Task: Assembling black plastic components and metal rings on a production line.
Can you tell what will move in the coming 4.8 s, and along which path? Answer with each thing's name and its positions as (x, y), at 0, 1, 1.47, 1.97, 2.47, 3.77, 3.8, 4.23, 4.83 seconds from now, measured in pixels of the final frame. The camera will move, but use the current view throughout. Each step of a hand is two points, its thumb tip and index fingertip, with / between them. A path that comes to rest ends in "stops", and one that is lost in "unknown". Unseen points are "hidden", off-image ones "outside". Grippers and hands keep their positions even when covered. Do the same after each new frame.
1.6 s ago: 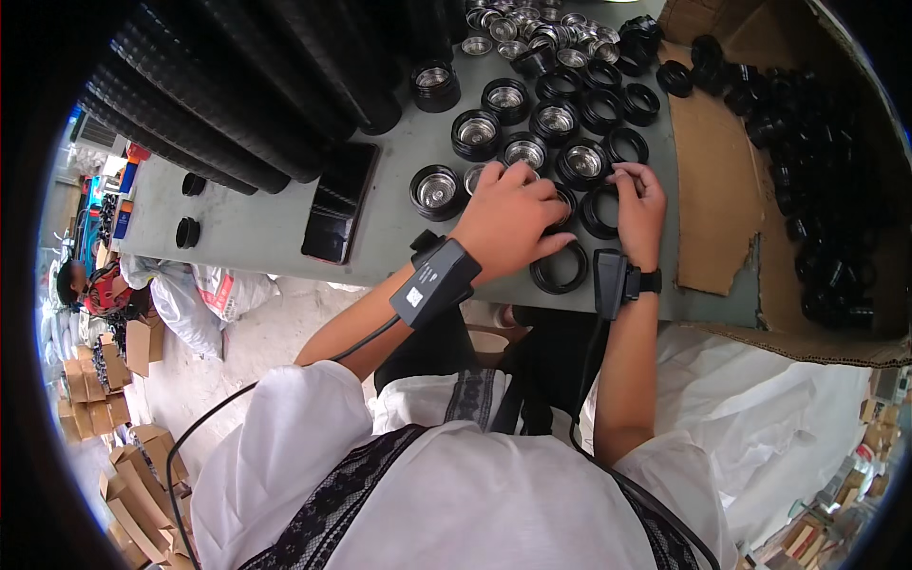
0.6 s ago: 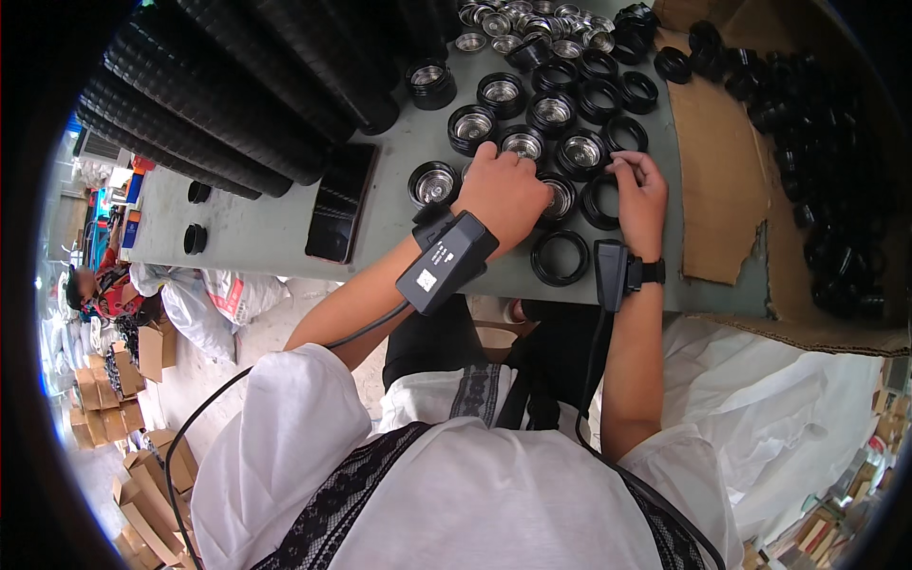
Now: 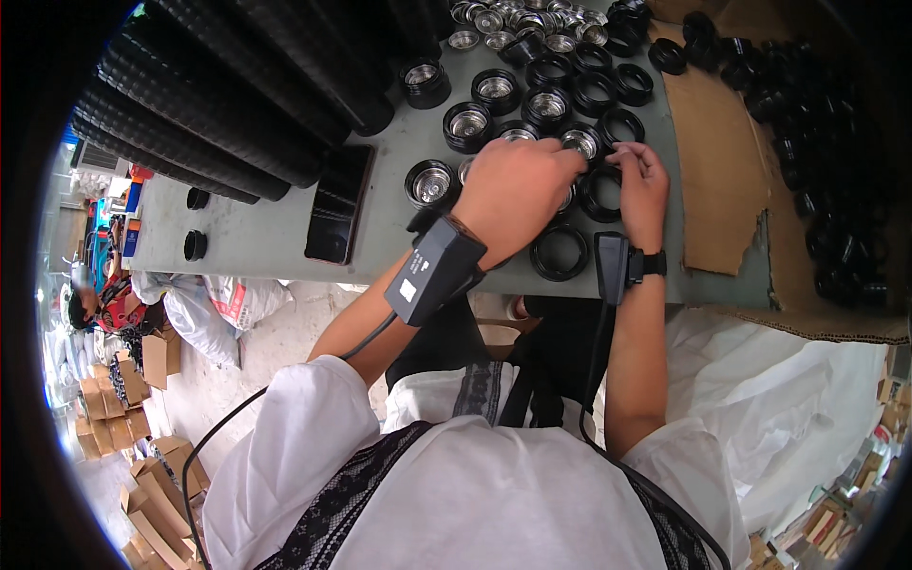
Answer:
shiny metal cup insert: (469, 171) (469, 171) (479, 174) (574, 240) (564, 249) hidden hidden hidden (502, 228)
black plastic ring: (559, 252) (559, 252) (559, 252) (559, 252) (563, 255) (475, 172) (472, 165) (461, 123) (503, 234)
left hand: (562, 182)/(575, 170) (603, 222)/(608, 210) (487, 191)/(487, 174) (556, 267)/(560, 255) (548, 288)/(568, 264) (460, 215)/(469, 202) (462, 212)/(471, 199) (493, 169)/(479, 161) (500, 273)/(502, 256)
right hand: (622, 151)/(615, 148) (644, 148)/(630, 147) (637, 147)/(626, 145) (635, 149)/(625, 147) (631, 150)/(623, 148) (628, 151)/(620, 150) (627, 151)/(619, 150) (631, 153)/(623, 151) (633, 158)/(624, 157)

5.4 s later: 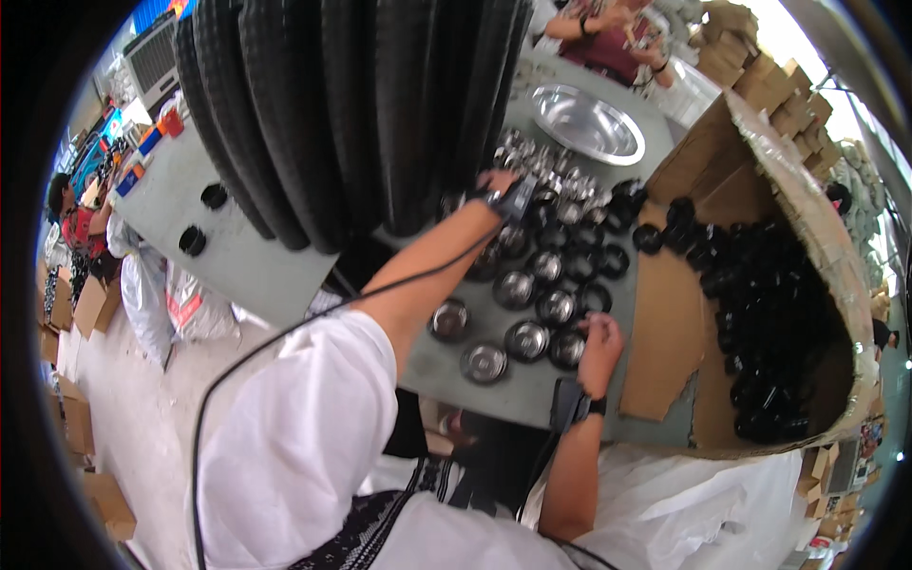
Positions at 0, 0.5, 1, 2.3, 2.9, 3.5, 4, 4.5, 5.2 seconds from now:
shiny metal cup insert: hidden (526, 174) (616, 300) (597, 302) stops
shiny metal cup insert: hidden hidden hidden hidden (554, 191) (586, 260) stops
left hand: (475, 186)/(471, 177) (514, 199)/(516, 196) (597, 303)/(597, 298) (553, 209)/(553, 198) (552, 197)/(551, 188) (581, 270)/(581, 262) (574, 278)/(575, 266) (556, 198)/(549, 187) (553, 207)/(550, 204)
right hand: (573, 308)/(566, 308) (576, 313)/(571, 312) (647, 347)/(636, 341) (632, 331)/(624, 324) (625, 327)/(616, 321) (622, 326)/(614, 321) (619, 322)/(611, 319) (621, 323)/(613, 319) (613, 329)/(605, 326)

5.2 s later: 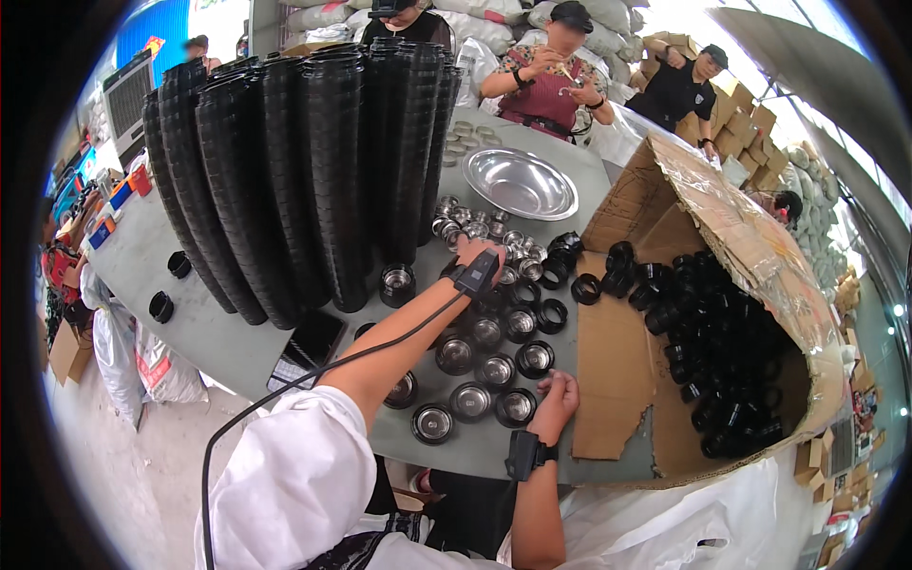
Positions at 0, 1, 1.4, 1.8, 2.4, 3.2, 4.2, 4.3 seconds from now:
shiny metal cup insert: hidden (496, 283) (484, 272) (481, 280) stops
left hand: (494, 268)/(491, 266) (488, 293)/(489, 288) (476, 280)/(477, 278) (479, 297)/(475, 292) (495, 298)/(494, 287) (523, 293)/(523, 288) (520, 283)/(516, 278) (521, 284)/(516, 279)

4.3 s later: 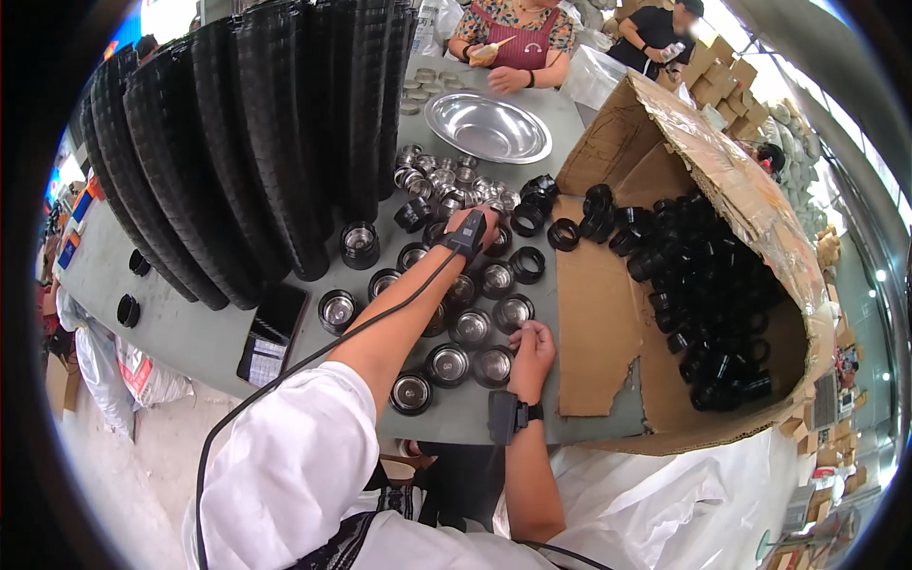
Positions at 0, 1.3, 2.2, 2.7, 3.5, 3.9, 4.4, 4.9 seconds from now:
left hand: (493, 234)/(488, 229) (522, 262)/(521, 256) (522, 272)/(523, 274) (526, 271)/(527, 272) unknown

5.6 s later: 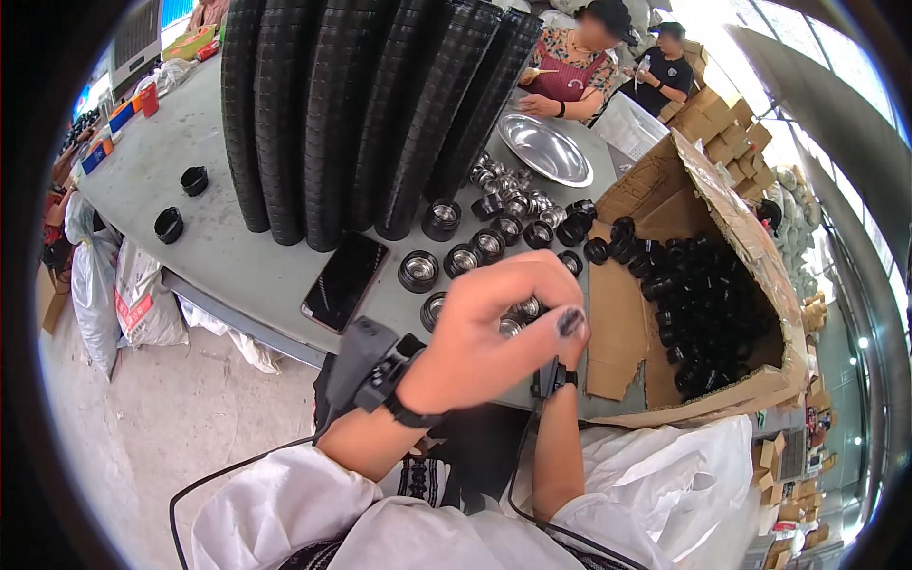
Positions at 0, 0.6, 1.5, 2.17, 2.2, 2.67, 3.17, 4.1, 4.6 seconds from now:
left hand: (574, 318)/(570, 335) (500, 353)/(504, 338) (496, 356)/(505, 338) stops
right hand: (568, 310)/(563, 310) (567, 307)/(563, 306) (563, 308)/(558, 309) (567, 310)/(562, 310) (567, 310)/(561, 310) (568, 312)/(562, 311) (565, 313)/(560, 313) (557, 314)/(552, 313) (594, 306)/(589, 301)

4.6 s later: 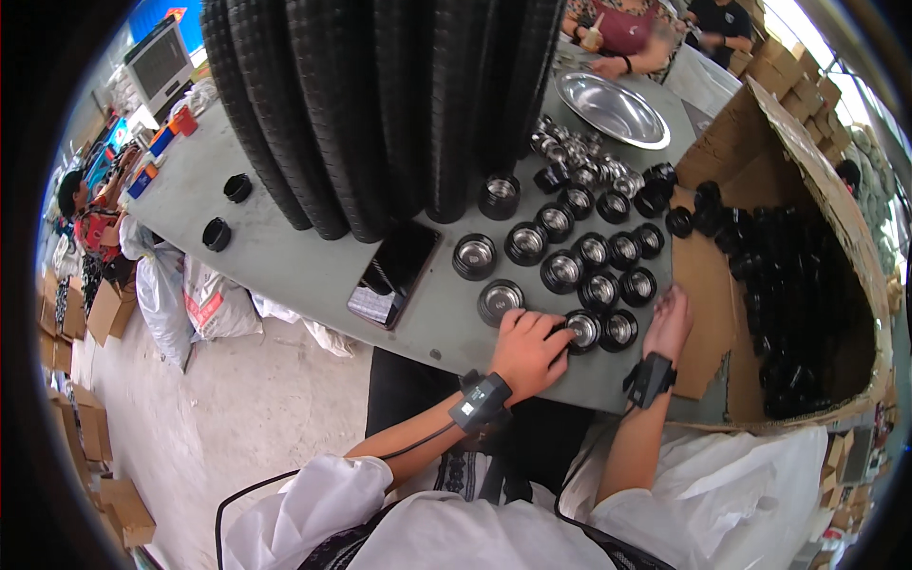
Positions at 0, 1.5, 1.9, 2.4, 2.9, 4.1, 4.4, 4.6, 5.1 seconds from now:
right hand: (677, 290)/(672, 283) (633, 228)/(640, 219) stops

